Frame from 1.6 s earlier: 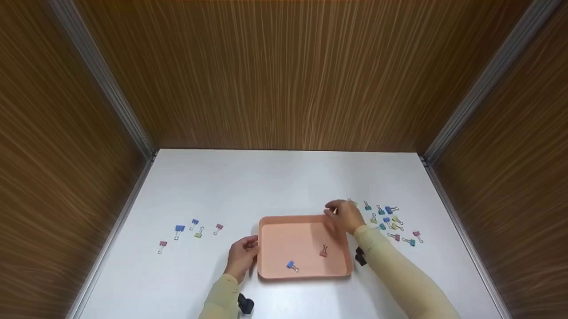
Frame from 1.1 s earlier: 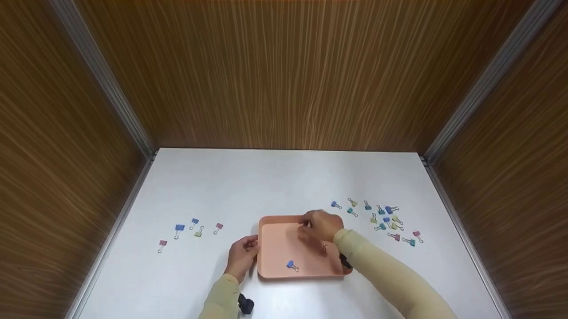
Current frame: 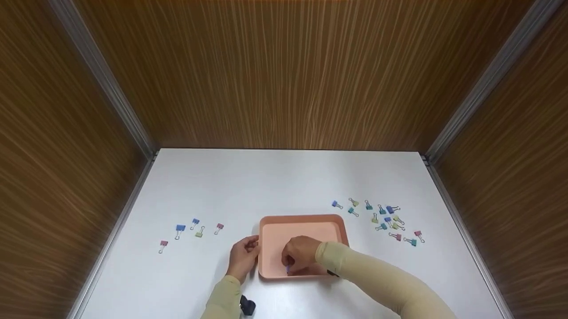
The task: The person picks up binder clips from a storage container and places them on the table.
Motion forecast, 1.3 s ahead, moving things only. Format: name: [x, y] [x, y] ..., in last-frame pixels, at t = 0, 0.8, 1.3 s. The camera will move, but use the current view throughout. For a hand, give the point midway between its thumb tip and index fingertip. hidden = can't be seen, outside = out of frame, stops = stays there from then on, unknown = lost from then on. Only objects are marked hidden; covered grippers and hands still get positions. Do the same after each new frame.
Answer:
blue binder clip: [289, 269] [285, 254] [294, 230]
right hand: [292, 268] [289, 253] [297, 228]

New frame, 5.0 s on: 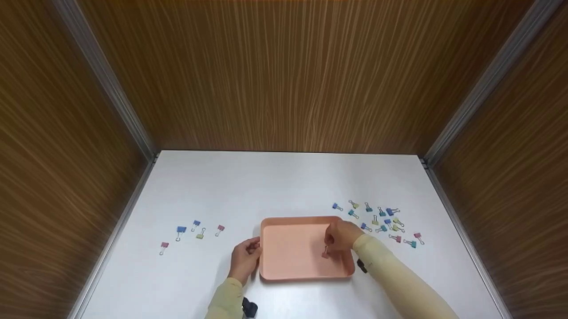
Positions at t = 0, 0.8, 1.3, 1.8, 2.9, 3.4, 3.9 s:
pink binder clip: [325, 253] [307, 255] [295, 259] [291, 260] [278, 262] [278, 255] [291, 219]
right hand: [331, 247] [310, 251] [298, 254] [296, 258] [283, 260] [280, 251] [294, 218]

